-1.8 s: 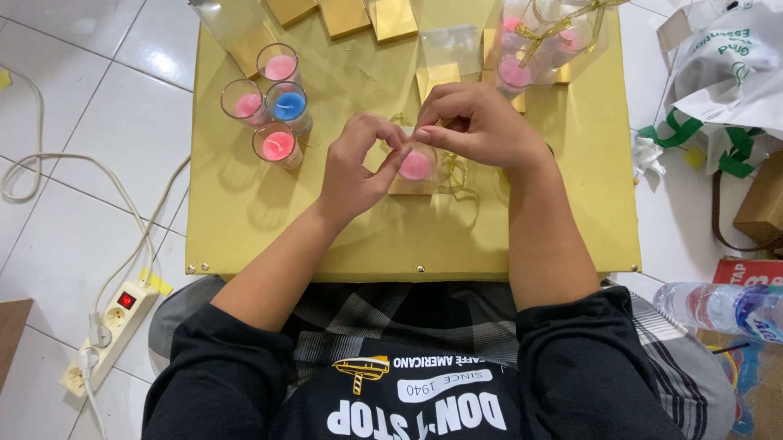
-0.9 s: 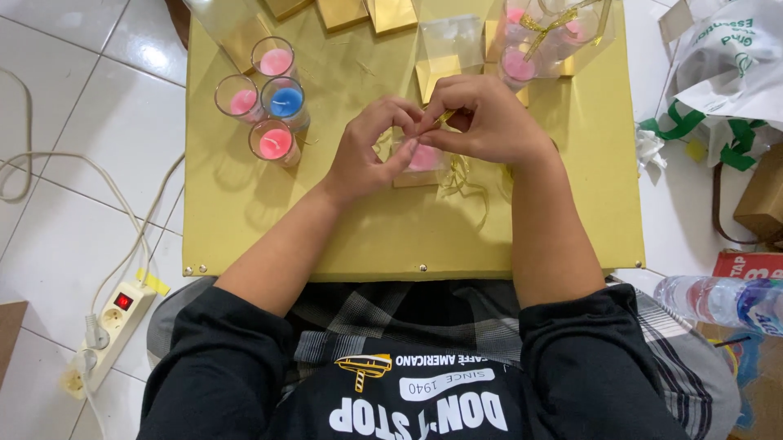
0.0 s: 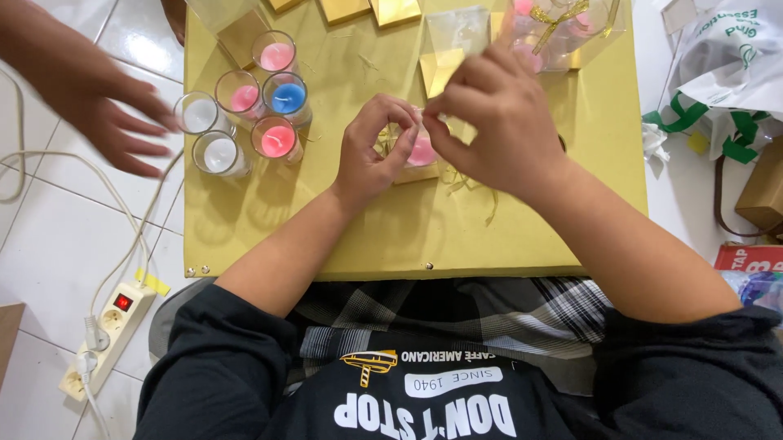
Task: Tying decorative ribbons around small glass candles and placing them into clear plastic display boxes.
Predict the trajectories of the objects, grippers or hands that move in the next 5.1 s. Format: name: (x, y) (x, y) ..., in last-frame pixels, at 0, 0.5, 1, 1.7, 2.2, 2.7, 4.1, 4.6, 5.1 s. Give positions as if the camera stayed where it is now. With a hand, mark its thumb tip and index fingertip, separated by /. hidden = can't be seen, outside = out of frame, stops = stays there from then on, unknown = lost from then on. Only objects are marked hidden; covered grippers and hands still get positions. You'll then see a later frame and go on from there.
right hand: (432, 111)/(436, 115) (428, 132)/(437, 143) (433, 132)/(435, 137) (430, 138)/(439, 146) (439, 132)/(446, 140) (431, 131)/(439, 123) (435, 109)/(443, 104) (433, 110)/(441, 104) (437, 99)/(446, 89)

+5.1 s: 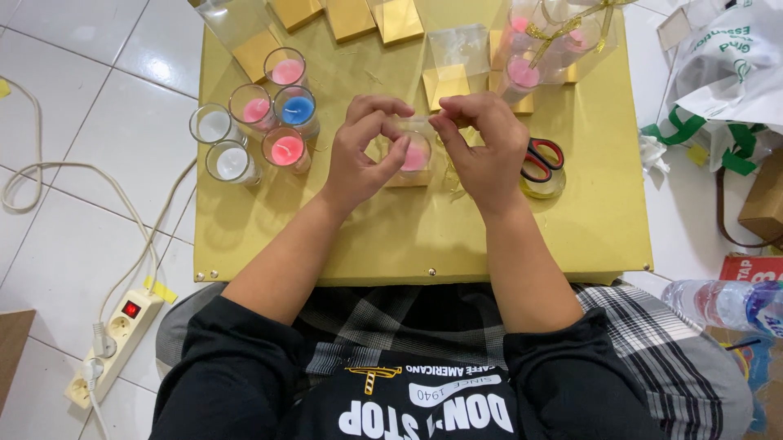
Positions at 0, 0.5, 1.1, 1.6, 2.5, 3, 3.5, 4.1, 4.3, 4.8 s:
gold ribbon: (451, 178) (440, 150) (435, 155) (441, 155) (443, 196) (446, 194) (444, 197) stops
left hand: (409, 138)/(400, 146) (402, 128)/(392, 143) (406, 129)/(399, 144) (411, 139)/(404, 140) (410, 136)/(416, 129) (414, 144)/(426, 138) (415, 148)/(423, 142) (411, 140)/(411, 145) (403, 132)/(403, 134) (400, 123)/(401, 124)
right hand: (434, 111)/(443, 102) (411, 126)/(416, 126) (418, 131)/(414, 139) (416, 132)/(413, 137) (419, 134)/(425, 144) (421, 135)/(429, 151) (415, 145)/(425, 153) stops

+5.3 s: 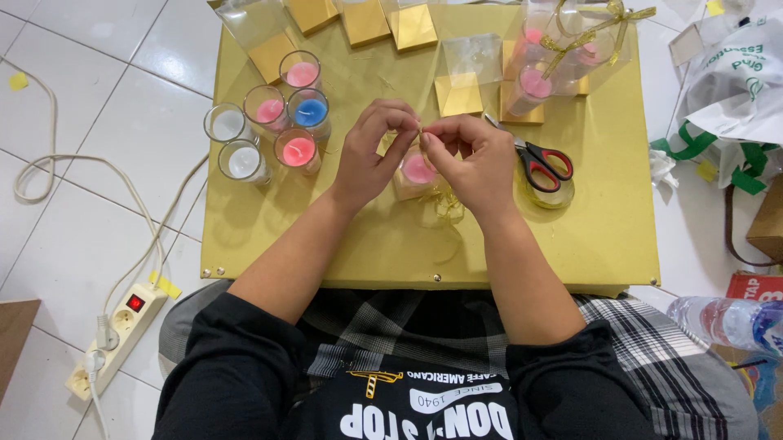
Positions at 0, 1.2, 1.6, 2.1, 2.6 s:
left hand: (417, 129)/(414, 128) (425, 118)/(424, 93) (417, 112)/(414, 102) (420, 110)/(416, 101) (421, 118)/(418, 107)
right hand: (424, 141)/(427, 137) (451, 91)/(455, 92) (434, 107)/(436, 104) (429, 113)/(432, 116) (429, 117)/(433, 119)

